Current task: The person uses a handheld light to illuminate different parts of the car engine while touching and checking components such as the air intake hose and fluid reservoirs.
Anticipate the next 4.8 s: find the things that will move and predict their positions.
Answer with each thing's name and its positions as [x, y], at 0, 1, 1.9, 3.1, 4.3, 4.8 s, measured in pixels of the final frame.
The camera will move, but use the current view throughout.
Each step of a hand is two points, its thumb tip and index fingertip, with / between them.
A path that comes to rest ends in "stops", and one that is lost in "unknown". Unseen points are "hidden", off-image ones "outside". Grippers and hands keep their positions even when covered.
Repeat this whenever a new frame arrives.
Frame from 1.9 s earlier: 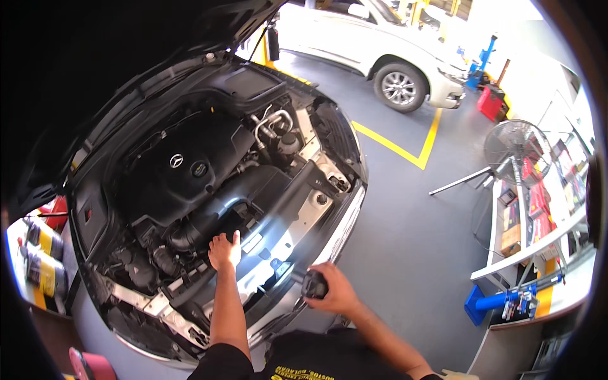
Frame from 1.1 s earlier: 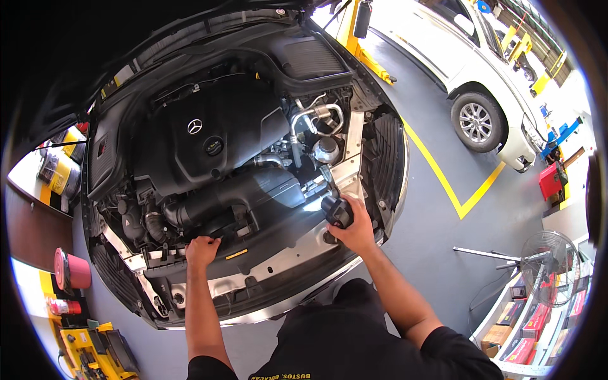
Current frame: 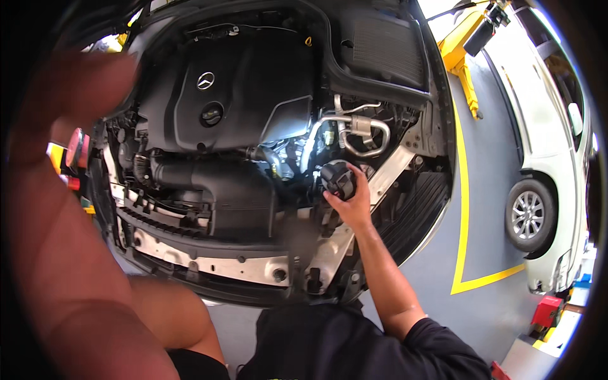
black handheld flashlight: [335, 180] [320, 168] [316, 168] [319, 165] [319, 161] [324, 161]
left hand: [83, 370]/[55, 126] [310, 169]/[302, 159] [293, 170]/[306, 170] [305, 167]/[307, 163] [304, 163]/[304, 159] [316, 172]/[304, 161]
right hand: [327, 191]/[348, 165] [313, 184]/[324, 148] [309, 182]/[321, 156] [310, 174]/[329, 149] [308, 171]/[330, 148] [317, 168]/[337, 146]

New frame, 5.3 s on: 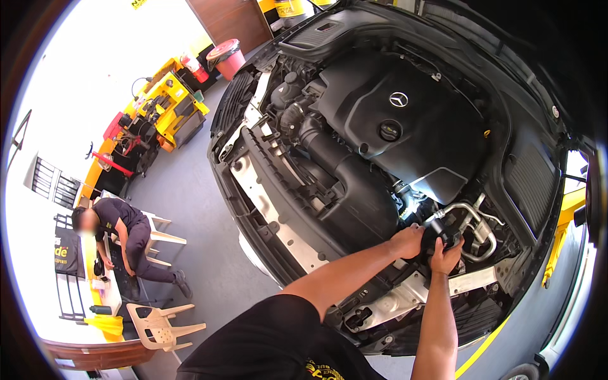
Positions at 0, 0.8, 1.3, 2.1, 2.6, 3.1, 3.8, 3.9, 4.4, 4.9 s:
black handheld flashlight: [440, 234] [456, 233] [452, 235] [369, 214] [363, 228] [330, 188] [325, 171] [327, 163] [306, 162] [307, 162]
left hand: [419, 245]/[423, 234] [367, 206]/[361, 179] [372, 211]/[367, 182] [326, 174]/[327, 164] [140, 96]/[160, 64] [158, 71]/[181, 30] [330, 157]/[346, 141] [334, 153]/[349, 138] [323, 156]/[333, 143] [308, 162]/[318, 155]
right hand: [440, 237]/[461, 233] [450, 232]/[467, 229] [445, 231]/[466, 234] [358, 213]/[386, 220] [350, 214]/[375, 229] [318, 181]/[342, 197] [309, 162]/[333, 178] [311, 160]/[334, 175] [298, 154]/[318, 163] [298, 160]/[319, 171]

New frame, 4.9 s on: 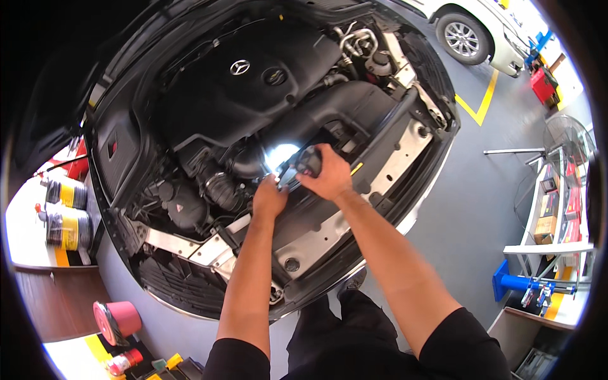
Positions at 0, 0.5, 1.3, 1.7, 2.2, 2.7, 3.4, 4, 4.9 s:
left hand: [288, 186]/[279, 175] [296, 186]/[294, 185] [290, 188]/[290, 187] [287, 186]/[285, 183] [286, 184]/[284, 183] [288, 184]/[285, 184] [299, 186]/[295, 187] [298, 185]/[297, 187] [252, 209]/[248, 186]

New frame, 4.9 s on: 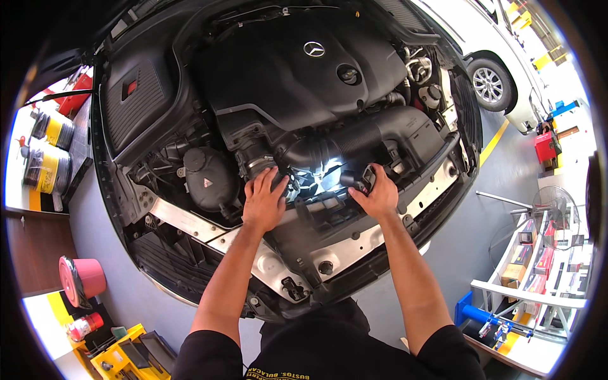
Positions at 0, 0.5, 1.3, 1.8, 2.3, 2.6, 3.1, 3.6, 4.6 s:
black handheld flashlight: [361, 180] [357, 179] [373, 171] [369, 170] [348, 178] [378, 131] [378, 127] [386, 146] [366, 183]
left hand: [283, 200]/[286, 176] [277, 202]/[280, 177] [275, 196]/[276, 179] [278, 196]/[279, 179] [281, 195]/[281, 178] [279, 202]/[277, 187] [281, 203]/[275, 193] [274, 189]/[273, 175] [280, 191]/[281, 174]
right hand: [351, 190]/[371, 165] [348, 189]/[367, 165] [365, 185]/[374, 154] [364, 185]/[370, 155] [348, 194]/[346, 155] [371, 151]/[382, 113] [365, 134]/[390, 114] [375, 157]/[391, 127] [359, 197]/[368, 163]

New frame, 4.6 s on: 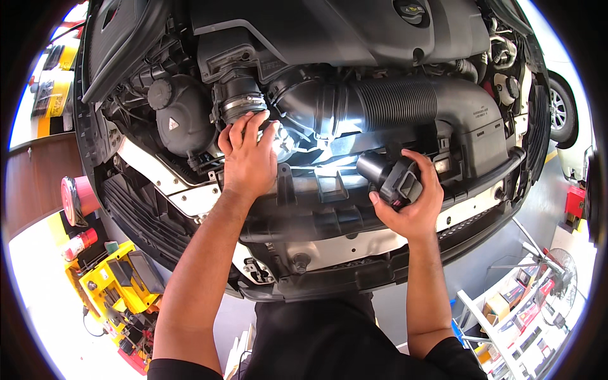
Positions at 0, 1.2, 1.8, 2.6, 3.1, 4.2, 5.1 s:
black handheld flashlight: [391, 178] [388, 174] [388, 173] [326, 165] [291, 171] [298, 161] [277, 155]
left hand: [270, 146]/[276, 123] [271, 144]/[275, 124] [275, 146]/[278, 123] [274, 134]/[271, 113] [233, 153]/[223, 135] [238, 153]/[232, 147] [230, 154]/[227, 144]
right hand: [374, 193]/[405, 151] [372, 191]/[402, 148] [374, 186]/[403, 144] [299, 177]/[349, 138] [267, 181]/[313, 148] [282, 173]/[325, 146] [270, 181]/[301, 141]

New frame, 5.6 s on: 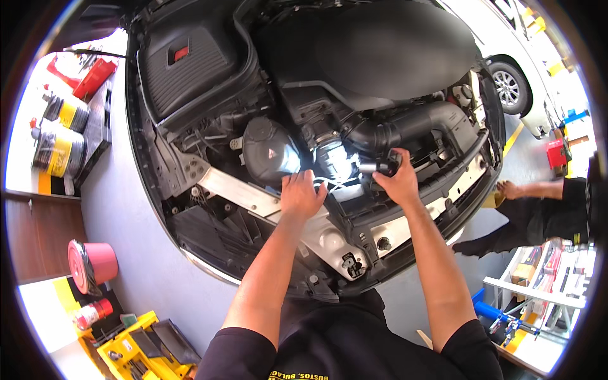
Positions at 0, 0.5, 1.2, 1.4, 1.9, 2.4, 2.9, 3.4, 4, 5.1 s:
black handheld flashlight: [384, 164] [372, 176] [375, 170] [380, 170] [369, 166] [358, 179] [354, 181] [370, 174] stops
left hand: [323, 183]/[312, 181] [316, 184]/[306, 186] [322, 186]/[310, 181] [328, 184]/[315, 180] [328, 182]/[312, 171] [328, 185]/[313, 171] [326, 186]/[311, 176] [337, 179]/[325, 173] stops
right hand: [376, 173]/[394, 149] [369, 187]/[382, 157] [369, 180]/[383, 153] [374, 177]/[389, 151] [362, 176]/[375, 148] [356, 185]/[365, 159] [353, 188]/[363, 163] [364, 182]/[381, 160] stops

